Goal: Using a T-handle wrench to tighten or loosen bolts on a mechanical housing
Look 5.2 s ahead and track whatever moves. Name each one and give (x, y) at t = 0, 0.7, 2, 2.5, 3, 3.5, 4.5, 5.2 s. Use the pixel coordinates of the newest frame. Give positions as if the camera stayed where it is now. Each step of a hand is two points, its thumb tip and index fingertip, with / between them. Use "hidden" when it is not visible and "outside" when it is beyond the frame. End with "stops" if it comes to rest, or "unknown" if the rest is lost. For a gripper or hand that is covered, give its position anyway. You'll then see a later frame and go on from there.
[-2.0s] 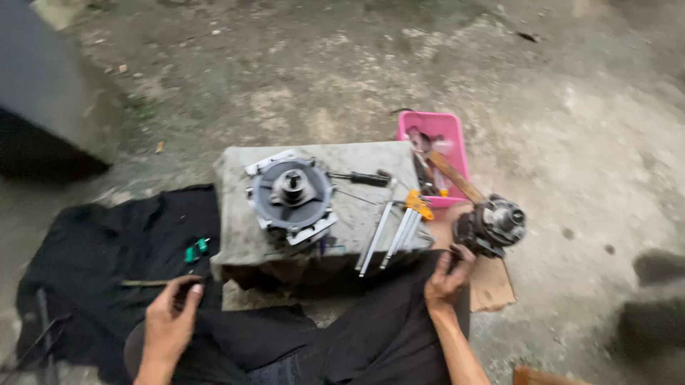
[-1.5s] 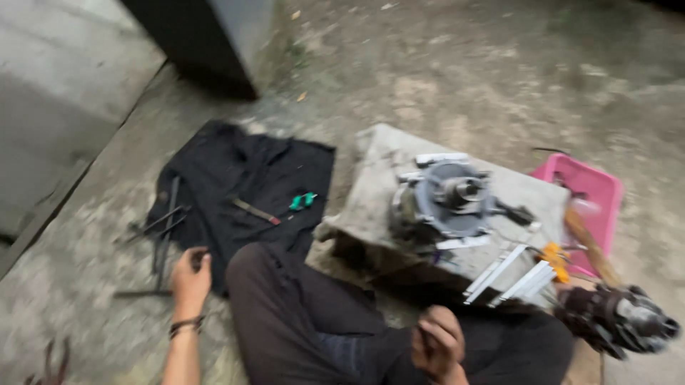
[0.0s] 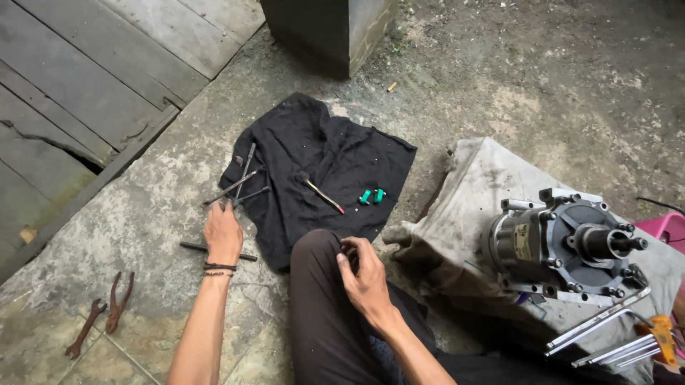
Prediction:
black Y-shaped socket wrench: (234, 202) (387, 251) (604, 342) outside (660, 278) (630, 277) (623, 275) (658, 280)
left hand: (230, 221)/(228, 206) (369, 267)/(373, 249) (524, 329)/(531, 338) (541, 324)/(553, 308) (556, 280)/(552, 252) (542, 274)/(558, 255) (565, 276)/(552, 262) (565, 270)/(574, 257)
right hand: (342, 258)/(343, 243) (389, 264)/(398, 232) (602, 378)/(625, 353) (684, 340)/(683, 327) (628, 281)/(627, 262) (619, 282)/(602, 263) (603, 273)/(619, 271) outside/(673, 206)

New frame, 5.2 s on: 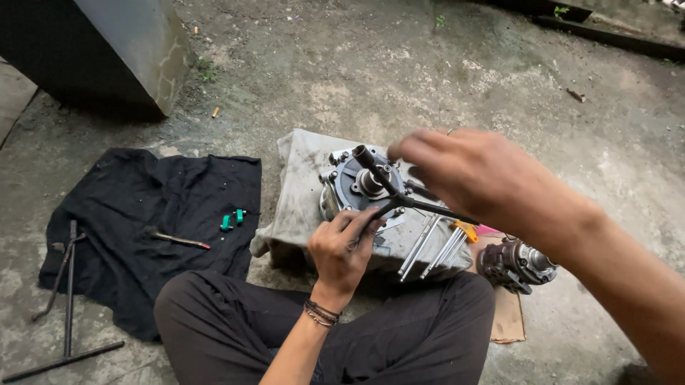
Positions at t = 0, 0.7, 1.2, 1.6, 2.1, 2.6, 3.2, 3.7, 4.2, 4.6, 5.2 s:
right hand: (427, 164)/(398, 146) (403, 194)/(419, 193) (397, 202)/(422, 198) (407, 188)/(413, 174) (408, 200)/(395, 191) (390, 203)/(414, 200) (397, 194)/(424, 197) (409, 195)/(412, 192) (387, 208)/(410, 224) (419, 168)/(395, 168) (391, 207)/(412, 194)

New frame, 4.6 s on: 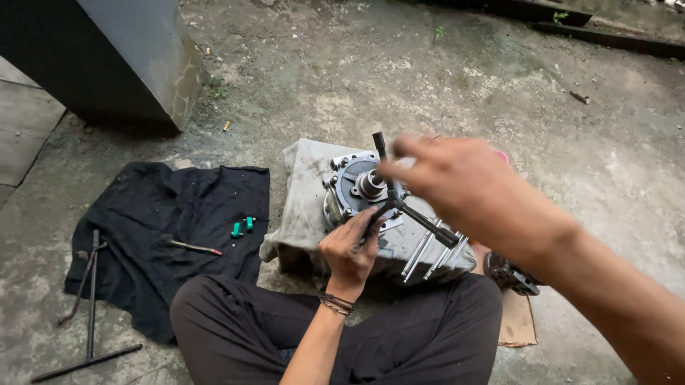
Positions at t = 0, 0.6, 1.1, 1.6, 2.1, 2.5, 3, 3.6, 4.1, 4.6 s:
right hand: (420, 170)/(396, 170) (394, 208)/(414, 196) (386, 207)/(419, 213) (403, 191)/(412, 204) (387, 195)/(415, 202) (433, 173)/(403, 160) (400, 193)/(410, 198) (394, 207)/(419, 201) (405, 192)/(408, 203) (385, 193)/(413, 201)

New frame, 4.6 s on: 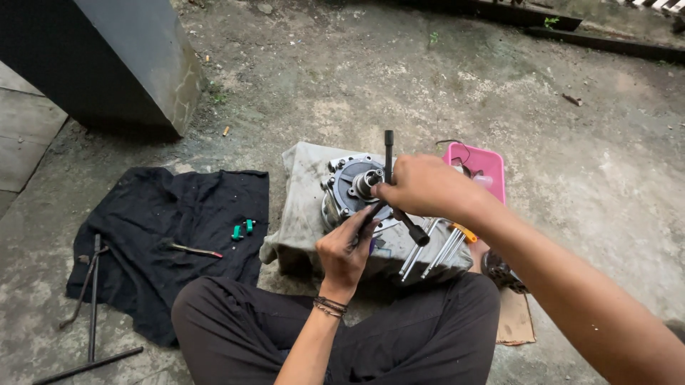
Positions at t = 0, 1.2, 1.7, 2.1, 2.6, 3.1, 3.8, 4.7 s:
black Y-shaped socket wrench: (390, 196) (388, 198) (399, 197) (405, 192) (396, 200) (399, 204) (387, 197) (382, 210)
right hand: (379, 195)/(406, 202) (380, 210)/(407, 218) (431, 170)/(401, 150) (443, 195)/(391, 176) (413, 184)/(388, 190) (397, 211)/(404, 206) (380, 205)/(403, 209) (429, 191)/(379, 193)

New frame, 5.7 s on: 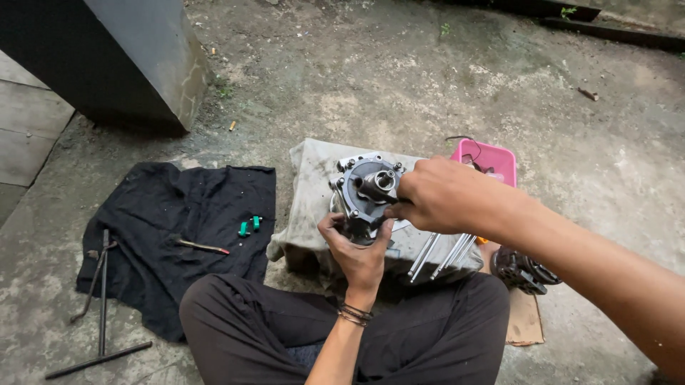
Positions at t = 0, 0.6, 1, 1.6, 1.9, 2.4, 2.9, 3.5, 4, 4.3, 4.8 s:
black Y-shaped socket wrench: (394, 199) (394, 196) (410, 191) (427, 146) (439, 141) (445, 146) (434, 148) (424, 151) (416, 151) stops
left hand: (395, 220)/(345, 214) (392, 220)/(336, 189) (393, 223)/(337, 173) (387, 228)/(333, 175) (384, 228)/(331, 176) (373, 222)/(332, 177) (347, 170)/(339, 176) (354, 175)/(331, 159) (357, 174)/(377, 162) (390, 167)/(391, 172) (408, 174)/(408, 169)
right hand: (395, 212)/(423, 208) (390, 206)/(420, 211) (402, 206)/(434, 207) (425, 152)/(438, 137) (436, 151)/(449, 135) (440, 158)/(453, 144) (431, 161)/(442, 145) (426, 163)/(431, 146) (419, 162)/(434, 150) (411, 154)/(436, 162) (408, 152)/(428, 157)

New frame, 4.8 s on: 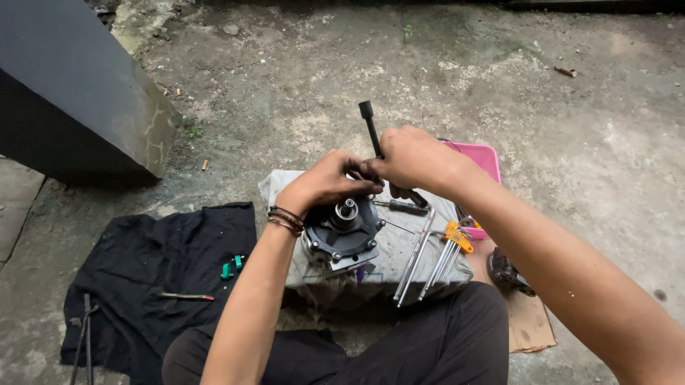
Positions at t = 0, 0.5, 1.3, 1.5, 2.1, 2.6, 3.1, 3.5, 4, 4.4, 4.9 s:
right hand: (372, 170)/(395, 171) (389, 149)/(377, 153) (401, 142)/(396, 127) (397, 133)/(376, 145) (379, 164)/(402, 159) (393, 167)/(397, 152) (379, 152)/(400, 160) (394, 168)/(398, 151) (378, 154)/(402, 165) (398, 162)/(382, 150) (381, 162)/(395, 153)

